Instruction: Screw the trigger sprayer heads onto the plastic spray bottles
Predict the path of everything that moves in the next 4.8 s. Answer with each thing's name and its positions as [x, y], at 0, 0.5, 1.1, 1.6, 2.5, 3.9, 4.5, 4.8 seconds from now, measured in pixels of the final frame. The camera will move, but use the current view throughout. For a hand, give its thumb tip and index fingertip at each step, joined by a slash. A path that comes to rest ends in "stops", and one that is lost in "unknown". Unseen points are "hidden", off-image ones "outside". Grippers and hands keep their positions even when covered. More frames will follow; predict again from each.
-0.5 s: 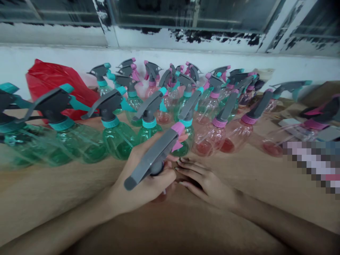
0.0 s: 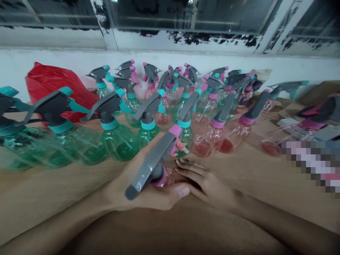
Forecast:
left hand: [179, 182]/[186, 154] [167, 170]/[181, 156] [167, 169]/[178, 160] [166, 166]/[177, 155] [171, 162]/[174, 166] [169, 169]/[177, 166] [169, 163]/[173, 163] [170, 162]/[180, 152]

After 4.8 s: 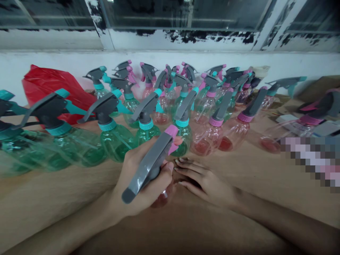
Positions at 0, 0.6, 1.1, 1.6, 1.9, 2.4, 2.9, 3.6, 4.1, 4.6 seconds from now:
pink spray bottle with grey trigger head: [154, 174] [154, 174] [154, 174] [154, 176] [153, 176] [155, 173] [156, 173] [269, 182] [279, 138] [268, 125]
left hand: [168, 162]/[178, 151] [169, 160]/[178, 151] [169, 161]/[177, 161] [171, 165]/[174, 168] [170, 164]/[175, 163] [171, 161]/[176, 152] [172, 160]/[173, 156] [328, 187]/[295, 144] [253, 171]/[250, 159] [239, 177]/[240, 170]
right hand: [183, 185]/[175, 172] [183, 185]/[175, 172] [184, 185]/[175, 172] [183, 185]/[175, 172] [183, 185]/[175, 172] [183, 185]/[175, 171] [185, 190]/[178, 172] [251, 210]/[250, 184] [272, 145]/[280, 127] [260, 130]/[277, 109]

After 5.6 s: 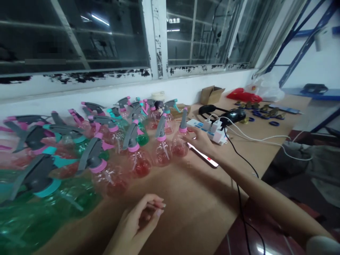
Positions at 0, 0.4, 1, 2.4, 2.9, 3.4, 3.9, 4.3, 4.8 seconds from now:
pink spray bottle with grey trigger head: [181, 139] [184, 156] [92, 244] hidden outside outside outside outside outside
left hand: [159, 210]/[162, 208] [161, 216]/[163, 212] outside/[86, 207] unknown
right hand: [181, 136]/[182, 129] [184, 155]/[186, 149] outside/[92, 240] outside/[90, 246] outside/[93, 245] stops

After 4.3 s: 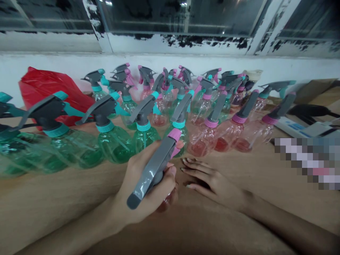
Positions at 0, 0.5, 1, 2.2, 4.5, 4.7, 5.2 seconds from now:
left hand: [170, 168]/[176, 165] [170, 177]/[182, 163] [171, 180]/[184, 164] [169, 165]/[174, 163] [167, 165]/[171, 165] stops

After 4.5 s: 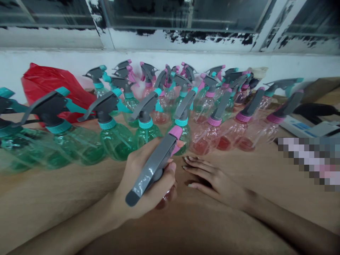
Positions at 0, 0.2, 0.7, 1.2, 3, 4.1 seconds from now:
left hand: [170, 163]/[174, 162] [170, 164]/[174, 164] [170, 165]/[174, 163] [173, 163]/[178, 155] [171, 167]/[177, 163] [170, 162]/[176, 163]

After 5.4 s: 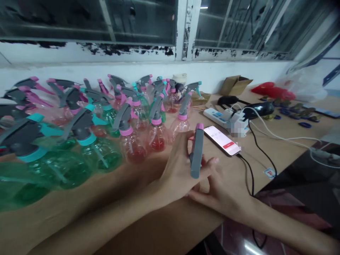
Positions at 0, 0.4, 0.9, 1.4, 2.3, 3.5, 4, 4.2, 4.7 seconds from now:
pink spray bottle with grey trigger head: [198, 166] [211, 141] [205, 125] [201, 119] [199, 121] [199, 121] hidden hidden hidden
left hand: [215, 161]/[201, 135] [183, 179]/[183, 158] [161, 184]/[168, 176] [162, 187]/[170, 182] [159, 195]/[169, 195] unknown
right hand: [187, 189]/[186, 161] [206, 153]/[209, 137] [202, 134]/[205, 121] [197, 128]/[200, 116] [217, 150]/[217, 143] [104, 208]/[100, 206] outside unknown

